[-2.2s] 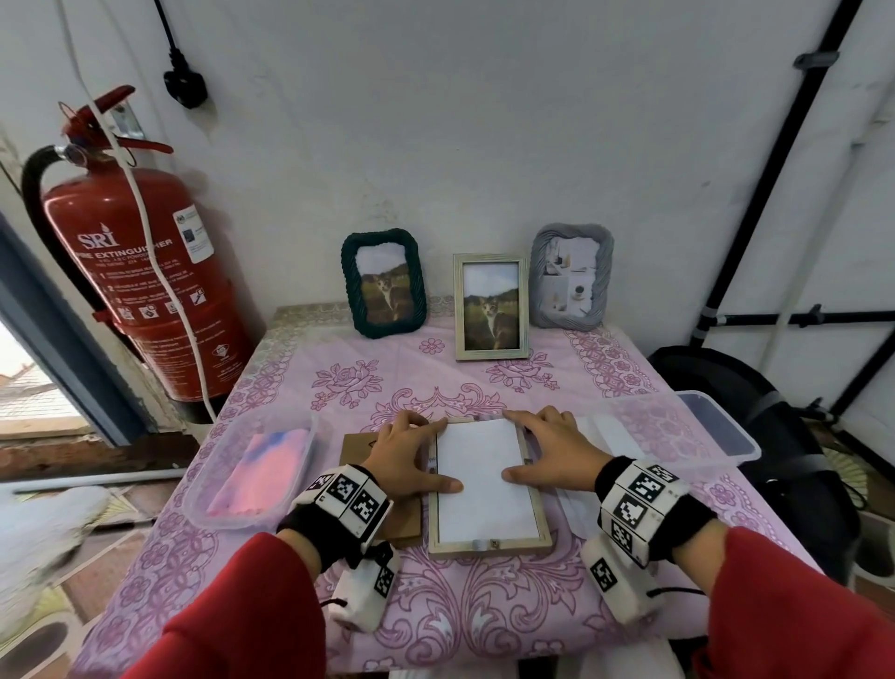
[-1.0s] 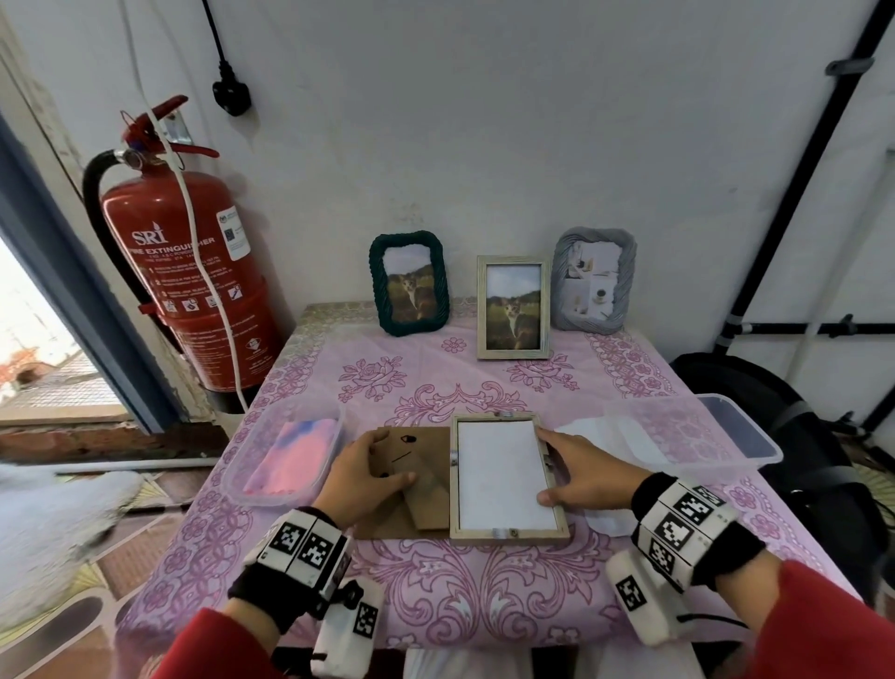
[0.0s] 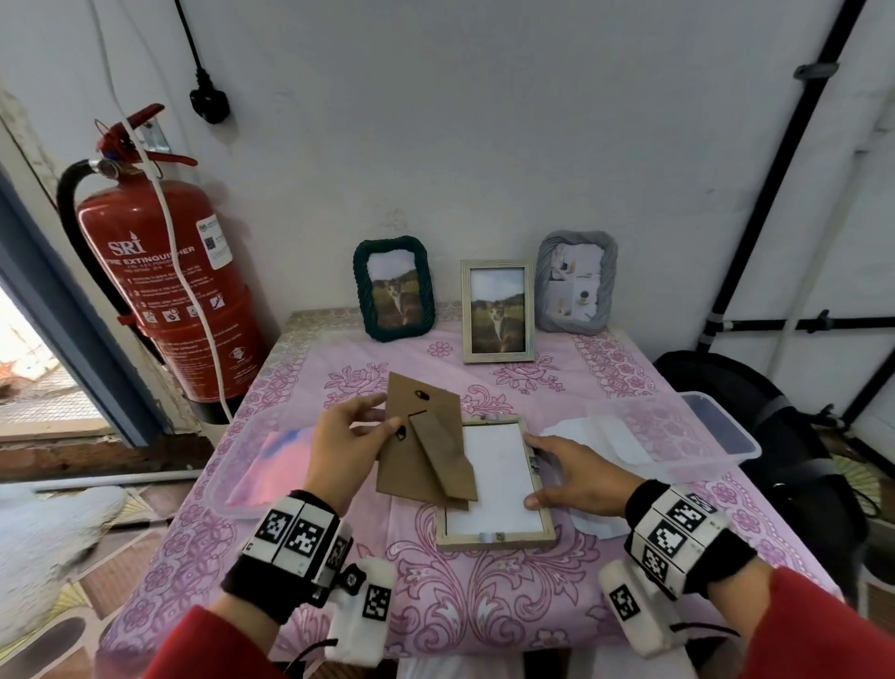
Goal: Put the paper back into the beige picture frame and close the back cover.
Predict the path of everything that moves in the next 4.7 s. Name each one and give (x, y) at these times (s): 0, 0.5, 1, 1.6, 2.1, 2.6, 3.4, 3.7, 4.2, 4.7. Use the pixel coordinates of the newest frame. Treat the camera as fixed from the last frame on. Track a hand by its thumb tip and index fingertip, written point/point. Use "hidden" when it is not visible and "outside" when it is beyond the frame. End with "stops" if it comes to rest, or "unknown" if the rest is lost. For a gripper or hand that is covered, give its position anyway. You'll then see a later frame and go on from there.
brown frame back cover with stand: (427, 441) (478, 468) (490, 476) stops
left hand: (396, 418)/(390, 393) (448, 456)/(430, 428) (465, 464)/(442, 437) (462, 466)/(443, 437) (439, 457)/(439, 441) (438, 458)/(437, 439) (439, 451)/(441, 439) (440, 450)/(441, 439) (446, 477)/(435, 462) (443, 475)/(436, 461)
right hand: (523, 503)/(509, 437) (523, 493)/(518, 433) (518, 482)/(516, 432) (524, 465)/(520, 432) (532, 457)/(524, 434) (522, 454)/(521, 437) (522, 456)/(525, 443) (521, 455)/(523, 447) (524, 471)/(526, 444) (527, 475)/(526, 444)

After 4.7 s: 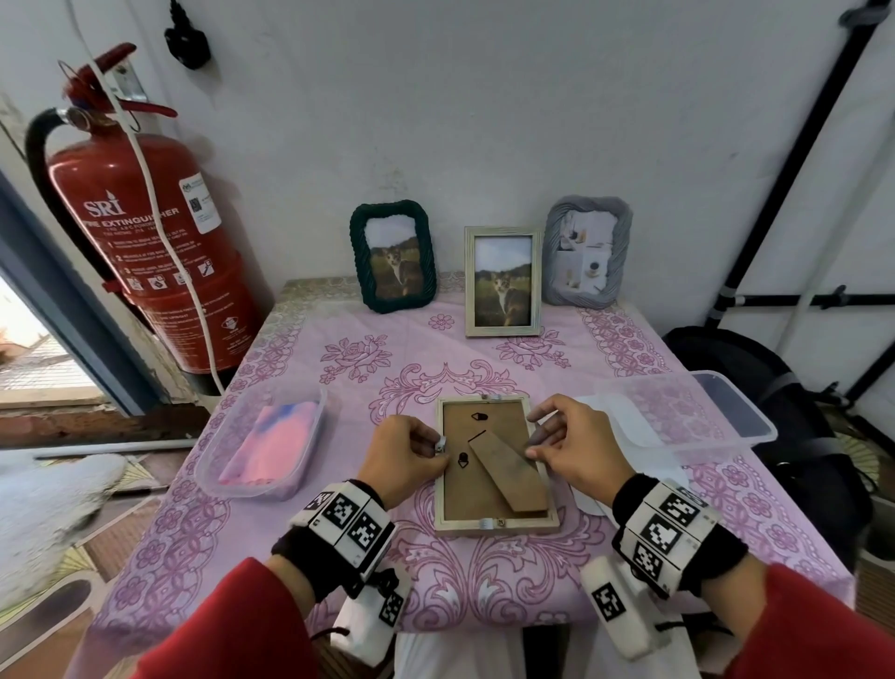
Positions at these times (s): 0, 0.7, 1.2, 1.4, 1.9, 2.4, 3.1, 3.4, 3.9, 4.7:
left hand: (444, 454)/(436, 440) (444, 458)/(448, 443) (446, 458)/(449, 447) (449, 455)/(450, 440) (495, 539)/(483, 515) (493, 524)/(484, 511) (493, 534)/(487, 504) (487, 535)/(484, 509) (487, 534)/(493, 515) (453, 448)/(451, 445)
right hand: (531, 455)/(531, 424) (535, 456)/(522, 424) (538, 454)/(520, 430) (542, 443)/(515, 427) (527, 403)/(504, 383) (518, 415)/(497, 388) (522, 419)/(506, 401) (523, 420)/(503, 401) (521, 419)/(493, 403) (531, 425)/(501, 405)

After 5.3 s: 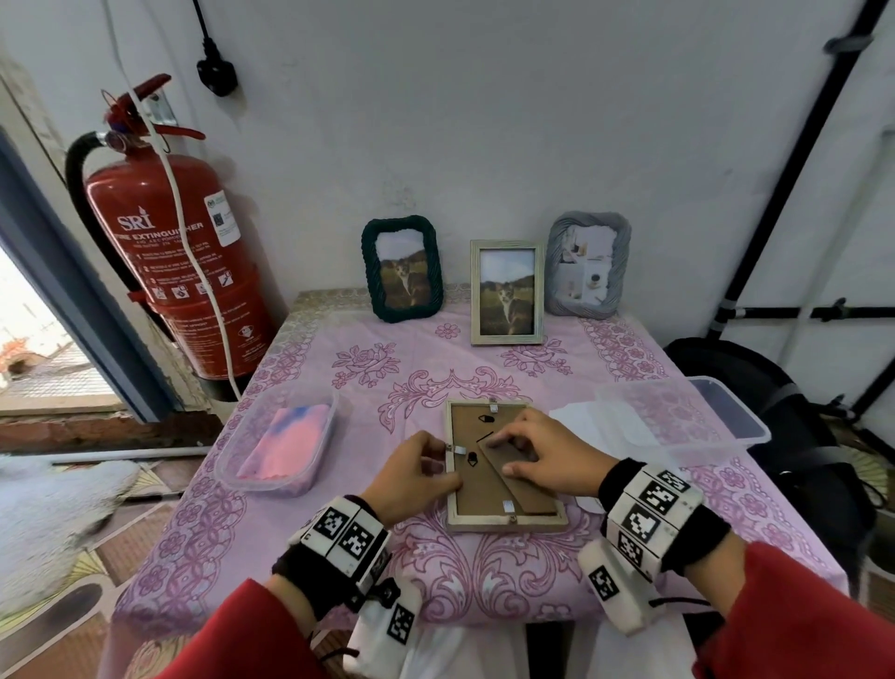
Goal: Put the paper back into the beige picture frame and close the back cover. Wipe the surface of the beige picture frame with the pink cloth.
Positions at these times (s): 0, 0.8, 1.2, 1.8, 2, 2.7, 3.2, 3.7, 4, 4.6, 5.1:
beige picture frame with collage print: (503, 462) (509, 359) (515, 340) (492, 359) (491, 367) (471, 425) (472, 435) stops
brown frame back cover with stand: (502, 459) (518, 366) hidden hidden hidden hidden hidden hidden hidden hidden hidden
pink cloth with blue stain: (287, 441) (287, 441) (287, 441) (287, 441) (287, 441) (287, 441) (287, 441) (298, 434) (298, 435) (396, 365) (487, 426)
left hand: (459, 475)/(448, 451) (511, 400)/(509, 341) (530, 392)/(525, 339) (441, 353)/(437, 319) (442, 364)/(441, 332) (433, 429)/(430, 400) (409, 417)/(409, 385) (305, 465)/(307, 427) (295, 445)/(304, 425) (404, 387)/(403, 353) (492, 435)/(484, 418)
right hand: (501, 465)/(484, 438) (510, 315)/(530, 294) (527, 314)/(553, 287) (545, 317)/(551, 291) (541, 328)/(546, 302) (503, 450)/(510, 404) (503, 460)/(514, 412) stops

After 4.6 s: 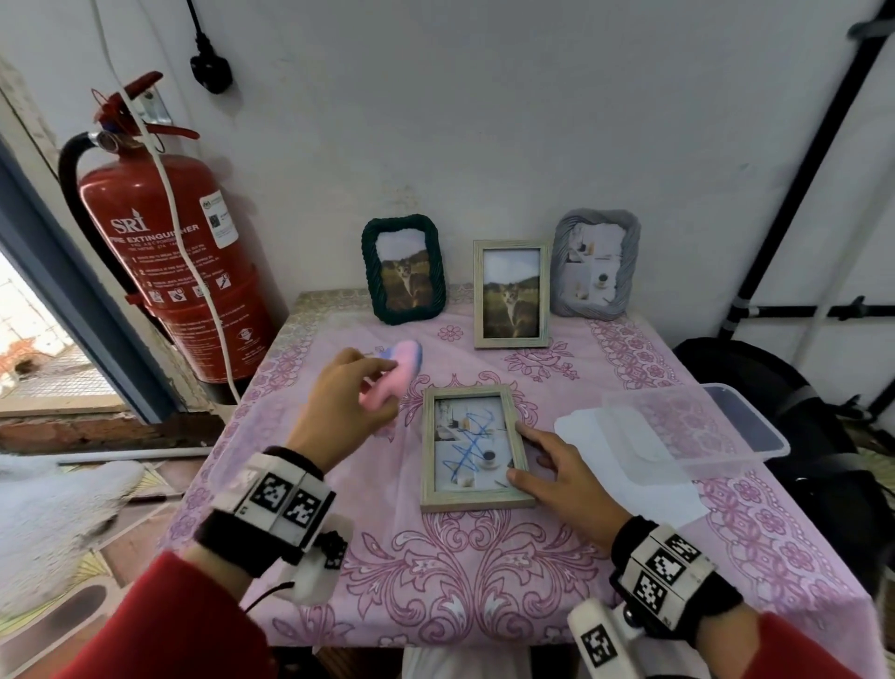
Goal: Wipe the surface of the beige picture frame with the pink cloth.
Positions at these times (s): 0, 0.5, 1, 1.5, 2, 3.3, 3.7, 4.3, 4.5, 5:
pink cloth with blue stain: (393, 375) (490, 436) (470, 441) (460, 451) (471, 456) (473, 426) (477, 471) (466, 462) (479, 472) (471, 454)
left hand: (403, 397)/(402, 361) (494, 445)/(487, 426) (444, 487)/(435, 401) (446, 497)/(443, 410) stops
right hand: (510, 471)/(517, 423) (514, 470)/(518, 424) (476, 432)/(472, 398) (456, 445)/(448, 441) (480, 452)/(475, 450) (473, 420)/(460, 416) (483, 466)/(468, 465) (461, 458)/(441, 459) (489, 471)/(466, 469) (471, 452)/(449, 455)

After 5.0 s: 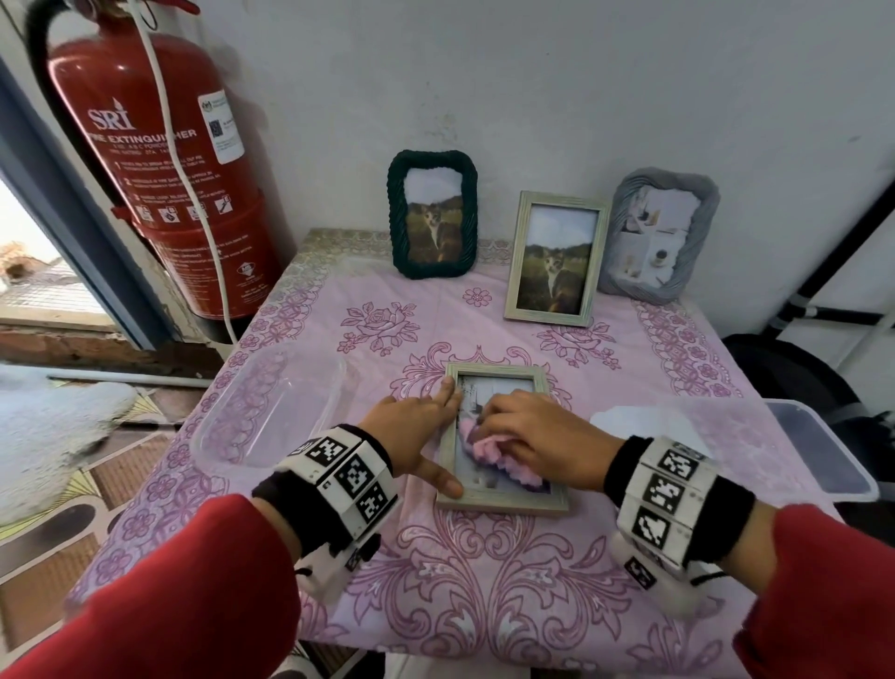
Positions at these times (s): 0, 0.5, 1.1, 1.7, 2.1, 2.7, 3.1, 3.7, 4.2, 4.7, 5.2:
pink cloth with blue stain: (501, 454) (505, 441) (524, 439) (498, 433) (528, 472) (498, 420) (506, 468) (522, 464) (516, 434) (513, 412) (522, 408)
left hand: (461, 495)/(468, 385) (462, 495)/(466, 386) (463, 494)/(466, 384) (462, 494)/(465, 386) (460, 495)/(465, 385) (461, 494)/(465, 389) (460, 491)/(464, 384) (486, 444)/(465, 459) (485, 411)/(481, 412) (505, 447)/(476, 390) (499, 437)/(491, 387)
right hand: (495, 444)/(469, 442) (496, 432)/(471, 427) (525, 418)/(509, 415) (498, 415)/(463, 419) (523, 449)/(500, 445) (500, 407)/(469, 408) (508, 461)/(474, 452) (518, 446)/(534, 398) (539, 398)/(543, 393) (533, 375)/(529, 378) (547, 369)/(538, 368)

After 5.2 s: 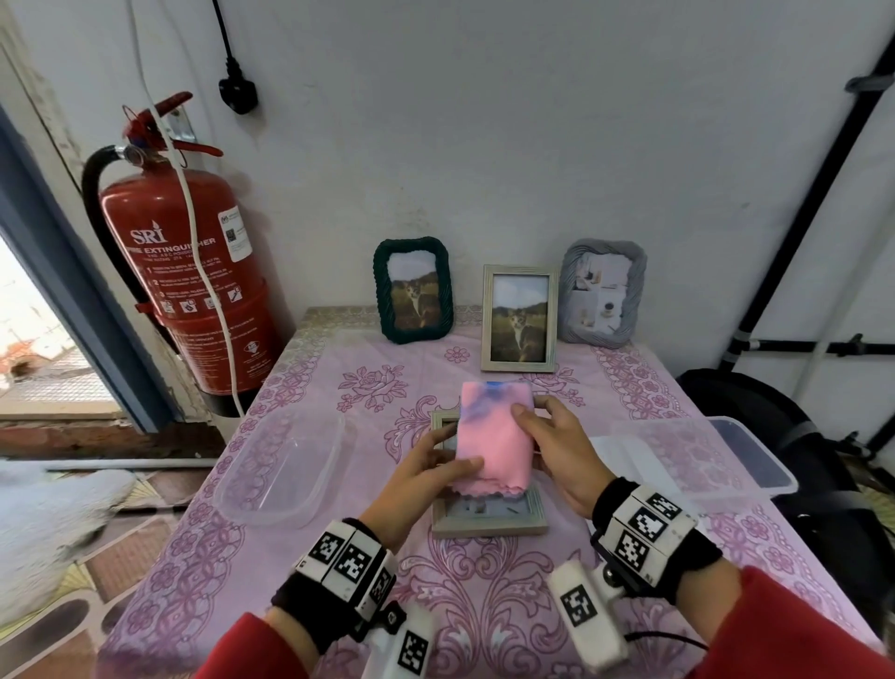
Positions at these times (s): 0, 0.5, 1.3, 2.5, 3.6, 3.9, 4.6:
beige picture frame with collage print: (487, 472) (487, 472) (487, 472) (486, 469) (459, 426) (441, 416) (359, 325)
pink cloth with blue stain: (494, 438) (468, 444) (288, 433) hidden (286, 468) stops
left hand: (477, 465)/(468, 425) (455, 450)/(429, 400) (283, 443)/(293, 413) (365, 417)/(370, 390) (445, 421)/(401, 352) (401, 369)/(378, 326) (309, 260)/(317, 253)
right hand: (513, 405)/(508, 406) (505, 407)/(506, 400) (518, 474)/(512, 444) (515, 474)/(515, 430) (499, 433)/(505, 369) (481, 421)/(486, 358) (391, 332)/(401, 270)

